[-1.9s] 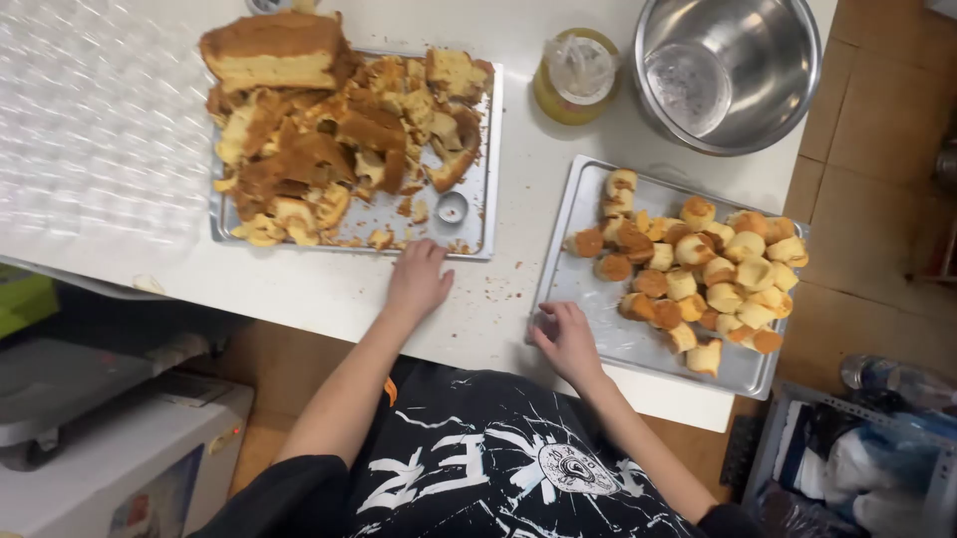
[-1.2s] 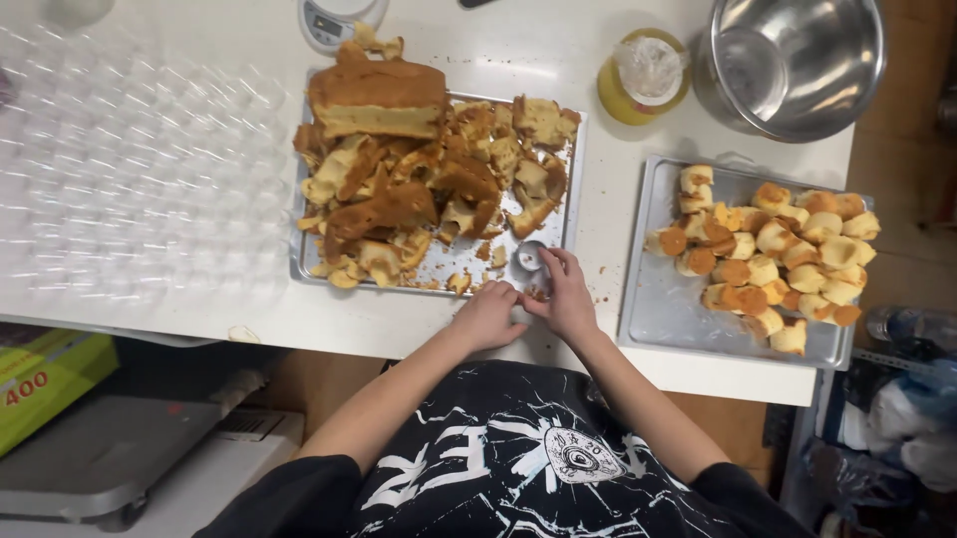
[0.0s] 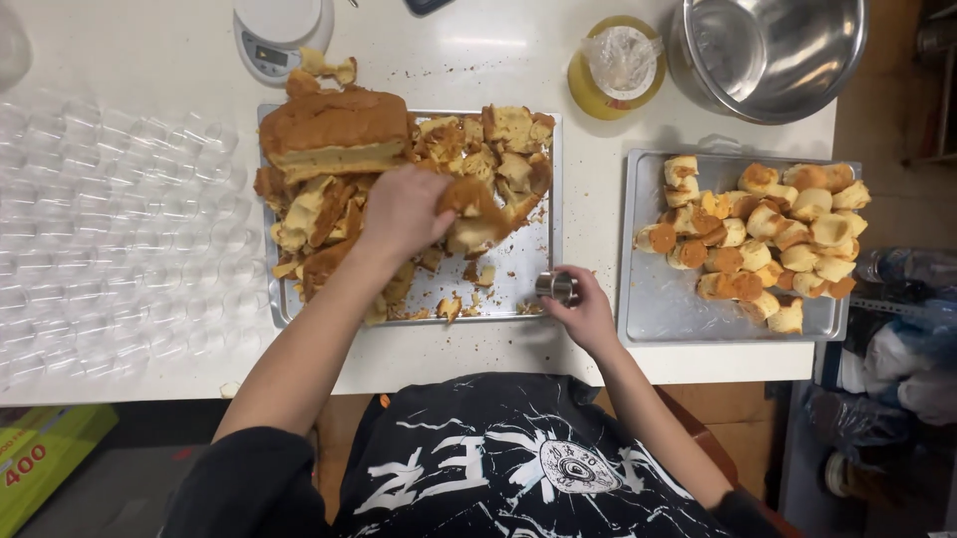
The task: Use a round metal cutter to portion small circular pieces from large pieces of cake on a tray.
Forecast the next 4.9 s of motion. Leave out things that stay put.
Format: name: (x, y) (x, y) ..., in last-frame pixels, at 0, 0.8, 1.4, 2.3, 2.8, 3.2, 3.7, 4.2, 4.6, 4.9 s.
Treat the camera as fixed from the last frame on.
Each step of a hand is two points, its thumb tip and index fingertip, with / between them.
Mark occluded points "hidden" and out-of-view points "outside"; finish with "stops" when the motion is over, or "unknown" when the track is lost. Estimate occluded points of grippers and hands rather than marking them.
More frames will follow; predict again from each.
large rectangular cake loaf: (335, 130) (346, 135) (326, 86) (498, 283) (492, 273) (497, 286) (485, 286) stops
thin yellow cake slab: (314, 214) (314, 214) (314, 214) (314, 214) (314, 214) (314, 214) (315, 188) (335, 196) (368, 212) (363, 218)
left hand: (449, 212)/(450, 189) (403, 172)/(367, 79) (322, 144)/(296, 84) (511, 317)/(501, 258) (499, 306)/(487, 252) (496, 318)/(482, 266) (335, 205)/(289, 171) (322, 210)/(325, 190) (368, 249)/(363, 224) (366, 246)/(356, 225)
right hand: (543, 299)/(555, 269) (532, 304)/(544, 275) (538, 303)/(548, 274) (566, 298)/(560, 294) (566, 292)/(561, 283) (566, 289)/(561, 282) (562, 282)/(564, 273) stops

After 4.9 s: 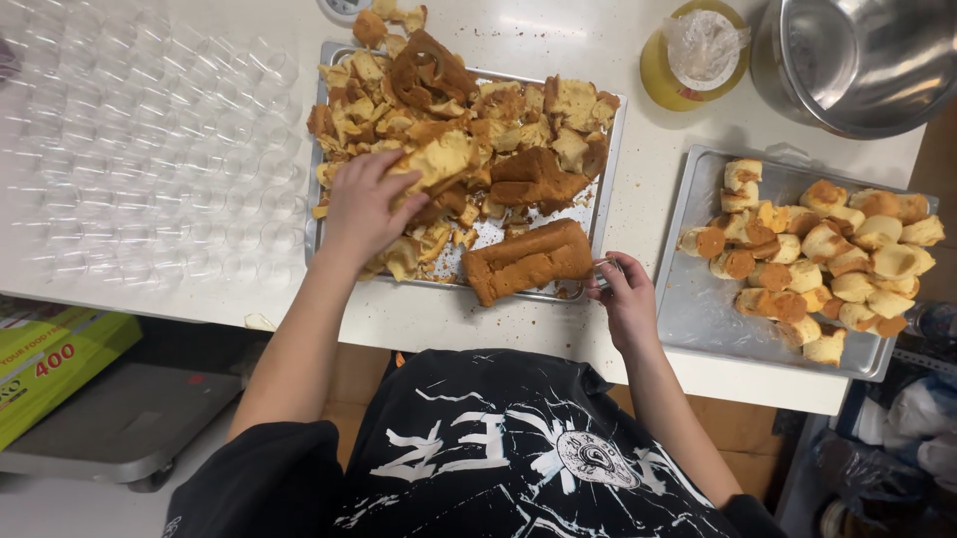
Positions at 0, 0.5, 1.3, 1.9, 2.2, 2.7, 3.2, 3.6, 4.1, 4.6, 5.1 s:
round metal cutter: (604, 273) (598, 267) (619, 145) (654, 280) (630, 290) (579, 254) (570, 249) (534, 219) (546, 236) (558, 254) (590, 265)
large rectangular cake loaf: (528, 262) (520, 263) (550, 116) (540, 108) stops
thin yellow cake slab: (422, 169) (411, 177) (411, 177) (445, 183) (529, 257) (531, 255) (535, 252) (513, 251) (504, 258) (534, 263) (509, 251)
small round cake piece: hidden hidden hidden hidden hidden hidden hidden hidden hidden (558, 254) (594, 267)
left hand: (423, 196)/(414, 175) (468, 278)/(462, 260) (517, 83)/(479, 42) (429, 237)/(417, 169) (504, 284)/(523, 228) (521, 288)/(526, 230) (556, 259)/(556, 236) (514, 238)/(513, 221) (477, 259)/(476, 245) (540, 282)/(544, 233) (557, 294)/(562, 237)
right hand: (605, 264)/(607, 255) (611, 251)/(605, 248) (634, 120)/(621, 124) (676, 262)/(660, 265) (658, 280)/(632, 277) (565, 273)/(583, 234) (558, 269)/(567, 228) (524, 235)/(537, 210) (512, 246)/(530, 210) (561, 273)/(563, 236) (588, 289)/(593, 250)

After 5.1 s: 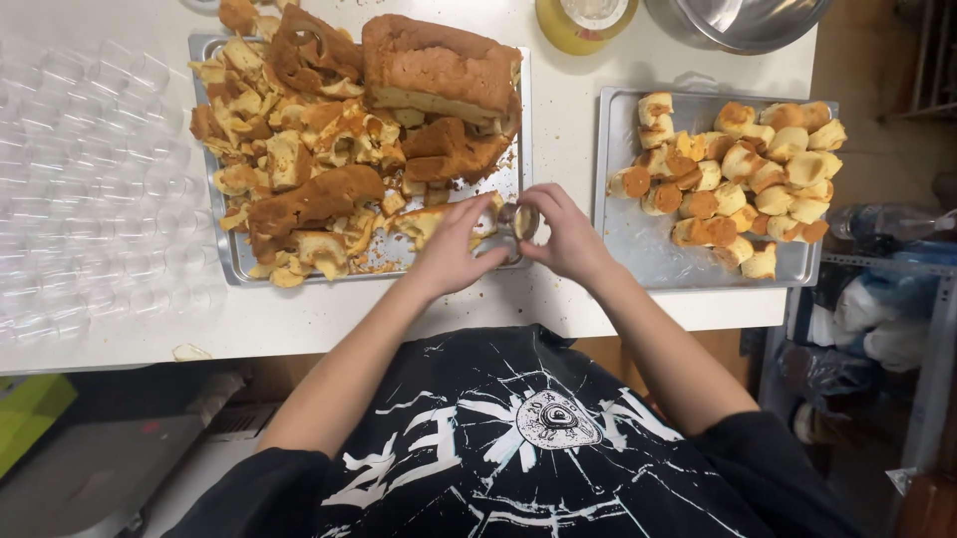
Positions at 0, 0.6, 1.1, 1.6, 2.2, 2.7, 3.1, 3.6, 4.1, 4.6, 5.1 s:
round metal cutter: (519, 221) (596, 264) (697, 269) (605, 241) (437, 219) (438, 223) (440, 223) (460, 225) (475, 233) (662, 230) (698, 234)
small round cake piece: (525, 223) (559, 244) (647, 235) (628, 229) stops
small round cake piece: hidden hidden hidden hidden hidden hidden hidden (461, 225) (480, 233) (668, 231) (653, 238)
left hand: (495, 258)/(487, 198) (570, 246)/(577, 233) (652, 254)/(649, 214) (444, 233)/(435, 215) (412, 227)/(407, 215) (427, 226)/(409, 240) (432, 227)/(410, 242) (431, 226)/(395, 204) (427, 231)/(433, 224) (417, 232)/(412, 229) (413, 232)/(412, 228)
right hand: (523, 246)/(518, 205) (583, 289)/(606, 251) (684, 283)/(712, 260) (606, 258)/(621, 223) (442, 243)/(435, 199) (441, 247)/(434, 202) (444, 246)/(438, 203) (453, 242)/(460, 209) (487, 238)/(481, 217) (659, 239)/(671, 230) (704, 235)/(699, 233)

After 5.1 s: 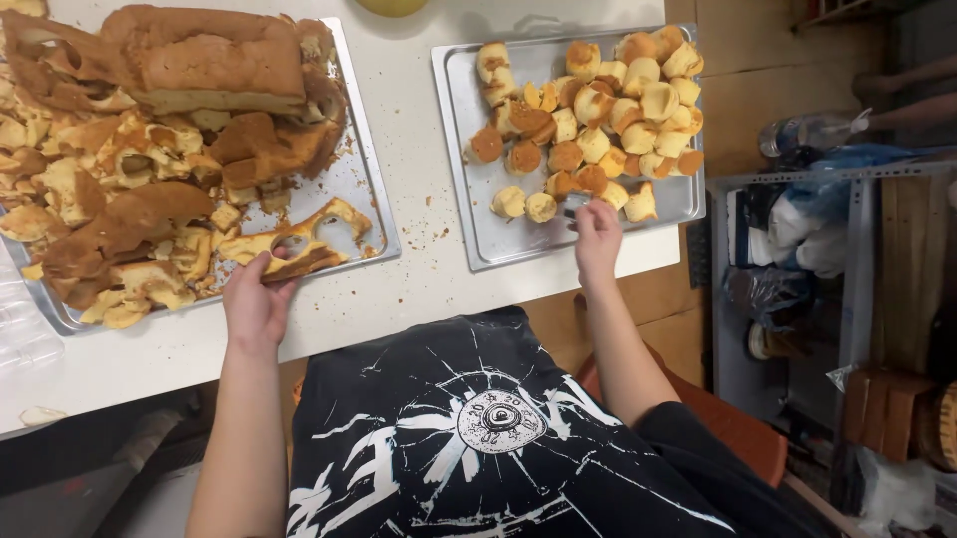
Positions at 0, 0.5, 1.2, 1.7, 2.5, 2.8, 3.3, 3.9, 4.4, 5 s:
round metal cutter: (577, 208) (490, 205) (428, 246) (402, 253) (415, 252) (413, 251) (423, 259) (420, 250) (342, 232) (304, 234)
large rectangular cake loaf: (206, 63) (206, 63) (206, 63) (206, 63) (206, 63) (206, 63) (206, 82) (261, 236) (277, 221) (277, 224)
thin yellow cake slab: (296, 242) (264, 245) (192, 252) (41, 160) (45, 160) hidden hidden hidden hidden hidden
small curved cake scrap: hidden hidden hidden (211, 263) (241, 247) (43, 172) hidden hidden hidden hidden
left hand: (263, 255)/(265, 250) (215, 244)/(226, 240) (175, 243)/(139, 225) outside (229, 264)/(238, 240) (33, 183)/(35, 156) (163, 100)/(179, 20) (230, 266)/(260, 187) (271, 263)/(263, 186) (274, 268)/(262, 189)
right hand: (582, 208)/(578, 206) (502, 205)/(506, 198) (431, 251)/(433, 238) (408, 261)/(412, 247) (420, 261)/(424, 246) (418, 259)/(424, 244) (426, 267)/(430, 252) (423, 260)/(428, 245) (346, 247)/(368, 203) (307, 261)/(297, 213)

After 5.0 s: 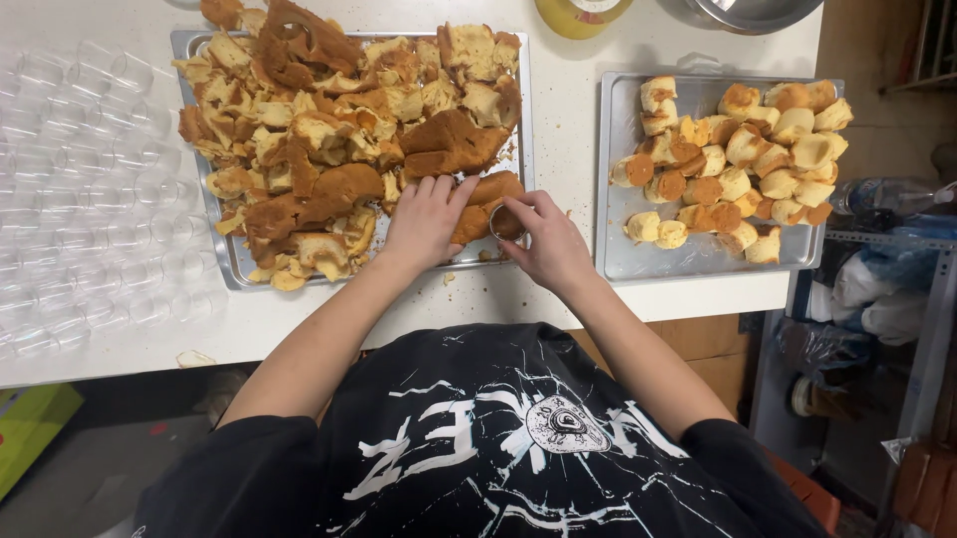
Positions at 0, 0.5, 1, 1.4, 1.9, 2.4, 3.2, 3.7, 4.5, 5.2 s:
round metal cutter: (507, 223) (508, 222) (508, 225) (507, 224) (508, 224) hidden hidden (506, 210) (504, 204) (487, 214)
large rectangular cake loaf: (467, 209) (468, 211) (467, 211) (468, 211) (466, 212) (466, 214) (462, 207) (466, 201) (455, 198) (440, 206)
left hand: (456, 249)/(473, 176) (457, 249)/(473, 176) (457, 249)/(472, 177) (457, 250)/(472, 176) (458, 248)/(471, 178) (458, 241)/(464, 182) (460, 235)/(466, 183) (463, 240)/(469, 168) (487, 210)/(467, 165) (476, 210)/(469, 171)
right hand: (504, 247)/(506, 202) (507, 246)/(506, 201) (507, 249)/(508, 204) (506, 248)/(507, 203) (491, 242)/(509, 180) (456, 241)/(472, 166) (451, 238)/(467, 165) (506, 239)/(521, 189) (512, 206)/(522, 188) (504, 214)/(508, 224)

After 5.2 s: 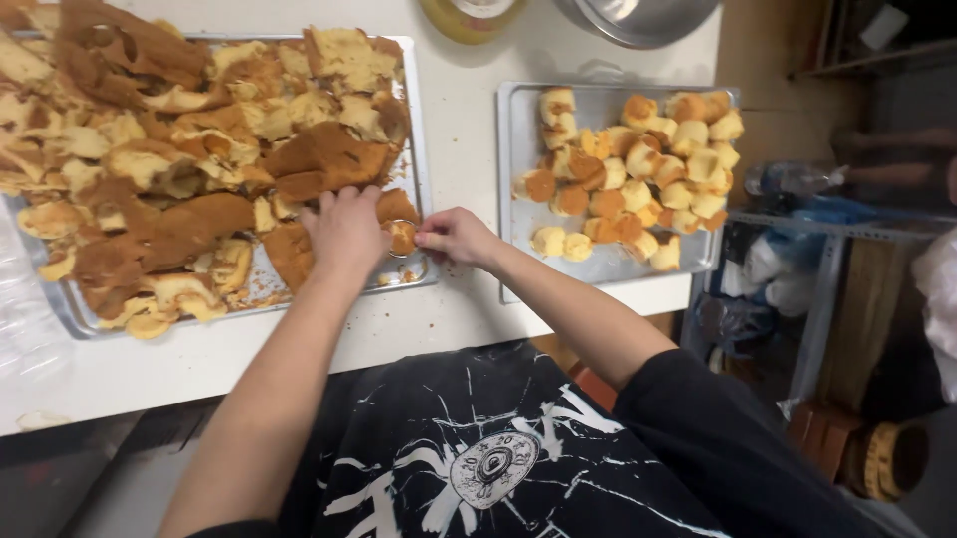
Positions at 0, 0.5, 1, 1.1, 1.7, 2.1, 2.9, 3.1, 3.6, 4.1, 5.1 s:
round metal cutter: (399, 238) (391, 243) (392, 252) (386, 253) (386, 251) (392, 253) (405, 260) (417, 270) (444, 281) (424, 286) (431, 274)
small round cake piece: (399, 238) (399, 238) (380, 262) (372, 265) (372, 263) (379, 265) (393, 276) (407, 285) (432, 302) (407, 307) (397, 301)
left hand: (383, 237)/(373, 197) (378, 244)/(366, 200) (366, 276)/(372, 202) (369, 276)/(374, 200) (370, 274)/(375, 201) (373, 275)/(375, 200) (377, 275)/(375, 198) (378, 276)/(374, 197) (431, 313)/(426, 278) (409, 304)/(409, 273) (400, 312)/(393, 271)
right hand: (416, 237)/(423, 246) (410, 252)/(414, 255) (397, 275)/(396, 232) (392, 276)/(391, 233) (399, 276)/(394, 235) (398, 279)/(399, 240) (406, 281)/(418, 260) (411, 281)/(434, 268) (437, 305)/(464, 271) (413, 310)/(426, 271) (426, 286)/(431, 271)

